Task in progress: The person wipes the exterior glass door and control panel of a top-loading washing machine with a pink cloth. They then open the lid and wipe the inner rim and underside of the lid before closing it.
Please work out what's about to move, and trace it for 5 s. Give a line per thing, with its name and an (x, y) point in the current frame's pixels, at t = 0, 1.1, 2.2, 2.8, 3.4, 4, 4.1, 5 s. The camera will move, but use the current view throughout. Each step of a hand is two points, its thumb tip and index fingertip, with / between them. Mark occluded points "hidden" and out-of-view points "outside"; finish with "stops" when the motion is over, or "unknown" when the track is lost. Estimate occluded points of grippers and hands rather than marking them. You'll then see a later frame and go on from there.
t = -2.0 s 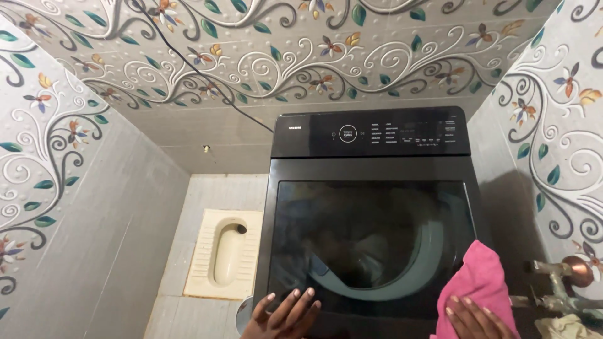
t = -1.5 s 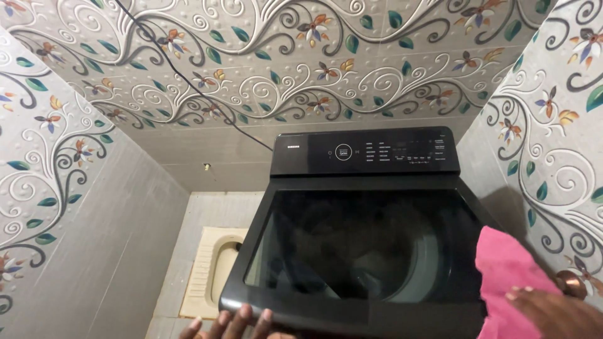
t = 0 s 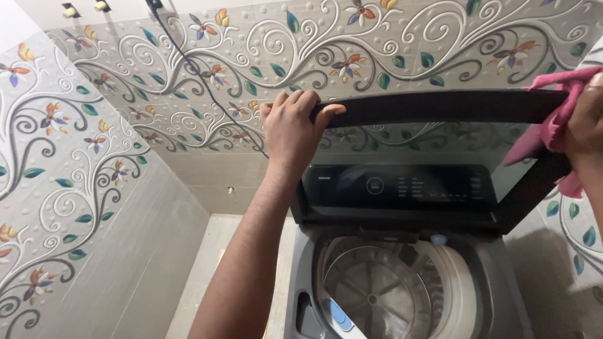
pink cloth: (558, 122) (501, 93) (324, 96) (468, 111) (569, 138) (461, 111) (435, 106) (299, 116)
black-framed glass washing machine lid: (415, 162) (406, 157) (400, 156) (390, 161) (384, 159) (387, 161) (389, 159) (394, 161)
left hand: (344, 110)/(312, 113) (319, 91)/(318, 100) (244, 89)/(269, 95) (265, 97)/(269, 126) (264, 99)/(271, 124) (259, 97)/(276, 111) (253, 98)/(277, 103) (238, 118)/(282, 108)
right hand: (590, 86)/(571, 89) (471, 74)/(481, 91) (256, 102)/(287, 104) (461, 90)/(485, 98) (554, 135)/(575, 124) (454, 116)/(461, 81) (430, 110)/(436, 80) (290, 111)/(292, 97)

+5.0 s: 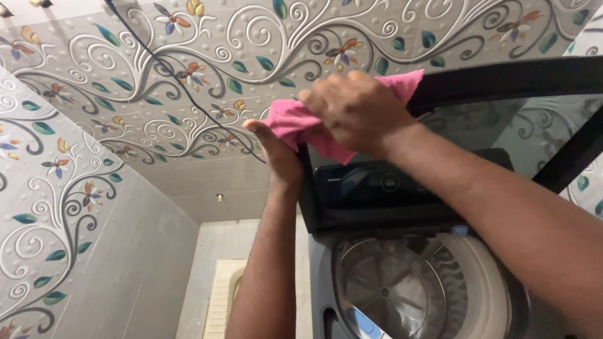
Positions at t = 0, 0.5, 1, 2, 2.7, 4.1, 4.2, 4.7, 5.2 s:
pink cloth: (325, 118) (531, 91) outside (375, 106) (482, 92) (537, 94) (501, 97) (395, 102) (366, 110)
left hand: (247, 127)/(293, 107) (237, 122)/(282, 106) (242, 119)/(278, 103) (244, 118)/(290, 101) (273, 106)/(281, 131) (277, 107)/(298, 103) (272, 109)/(292, 102) (247, 114)/(299, 106) (244, 118)/(299, 105)
right hand: (314, 113)/(314, 96) (522, 74)/(541, 59) (601, 107)/outside (290, 113)/(293, 101) (421, 79)/(428, 77) (518, 112)/(539, 54) (488, 103)/(508, 52) (292, 121)/(312, 102) (286, 144)/(304, 112)

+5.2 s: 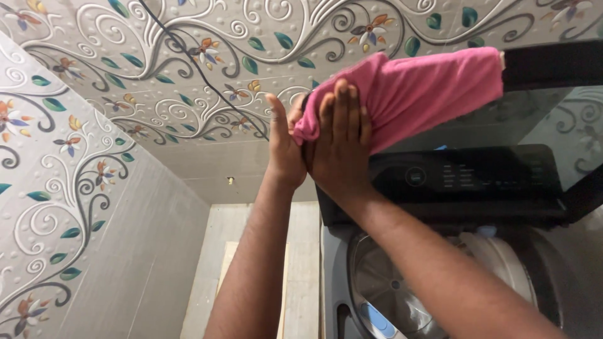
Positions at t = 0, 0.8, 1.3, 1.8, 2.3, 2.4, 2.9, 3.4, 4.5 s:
pink cloth: (400, 96) (356, 186) (352, 213) (370, 208) (412, 211) (429, 210) (545, 212) (558, 210) (381, 140)
left hand: (266, 99)/(326, 88) (299, 111)/(316, 128) (306, 116)/(322, 128) (326, 211)/(308, 190) (353, 238)/(349, 216) (354, 240)/(353, 215) (356, 245)/(353, 214) (358, 248)/(349, 213) (360, 252)/(348, 213)
right hand: (309, 130)/(331, 95) (312, 184)/(324, 165) (323, 225)/(342, 198) (340, 223)/(339, 209) (399, 225)/(398, 201) (420, 224)/(419, 201) (525, 218)/(542, 205) (551, 183)/(557, 178) (351, 153)/(350, 125)

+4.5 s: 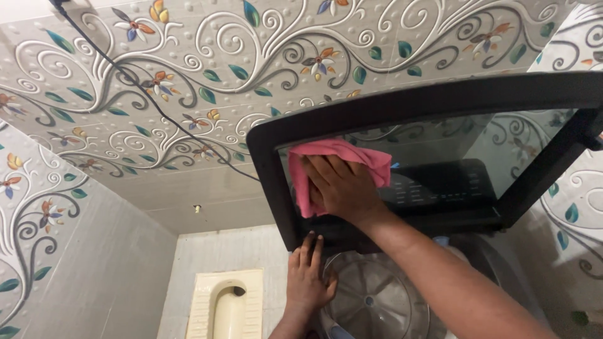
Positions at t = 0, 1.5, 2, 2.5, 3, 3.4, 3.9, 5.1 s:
pink cloth: (337, 168) (447, 218) (348, 241) (337, 242) (475, 235) (471, 246) (503, 257) (330, 195)
left hand: (333, 274)/(318, 237) (333, 270)/(320, 236) (329, 264)/(307, 238) (318, 265)/(310, 238) stops
right hand: (312, 181)/(307, 155) (436, 220)/(452, 216) (320, 250)/(317, 234) (339, 248)/(334, 226) (483, 234)/(491, 219) (477, 249)/(487, 239) (577, 243)/(553, 239) (318, 218)/(297, 197)

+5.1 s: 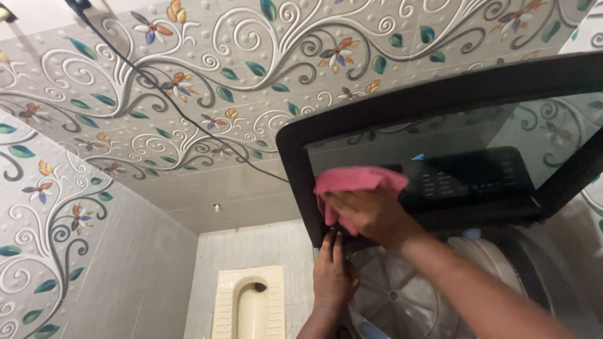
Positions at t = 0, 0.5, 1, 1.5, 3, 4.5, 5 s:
pink cloth: (356, 188) (351, 162) (528, 141) (419, 185) (503, 200) (499, 227) (543, 311)
left hand: (345, 262)/(337, 231) (344, 261)/(335, 229) (340, 260)/(336, 228) (342, 259)/(330, 234) (343, 259)/(329, 237) (335, 259)/(324, 236) (337, 255)/(325, 233)
right hand: (344, 213)/(322, 191) (338, 179)/(334, 157) (487, 146)/(510, 135) (356, 196)/(363, 178) (478, 196)/(491, 203) (526, 239)/(520, 212) (564, 328)/(570, 306)

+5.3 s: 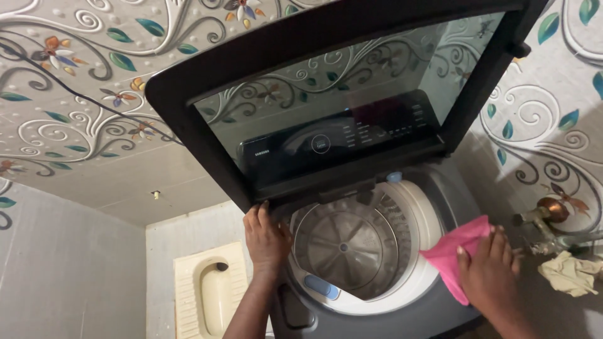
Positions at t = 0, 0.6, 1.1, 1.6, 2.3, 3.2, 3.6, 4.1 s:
pink cloth: (462, 254) (426, 179) (447, 211) (460, 255) (433, 213) (449, 213) (429, 189) (452, 304)
left hand: (280, 222)/(263, 203) (330, 263)/(331, 248) (384, 298)/(376, 290) (392, 301)/(383, 296) (393, 302)/(383, 300) (387, 301)/(381, 298) (388, 300)/(382, 294) (395, 294)/(390, 292)
right hand: (461, 249)/(489, 229) (425, 171)/(451, 165) (447, 226)/(457, 193) (443, 259)/(482, 230) (441, 223)/(433, 196) (437, 214)/(471, 194) (423, 184)/(450, 158) (448, 306)/(445, 272)

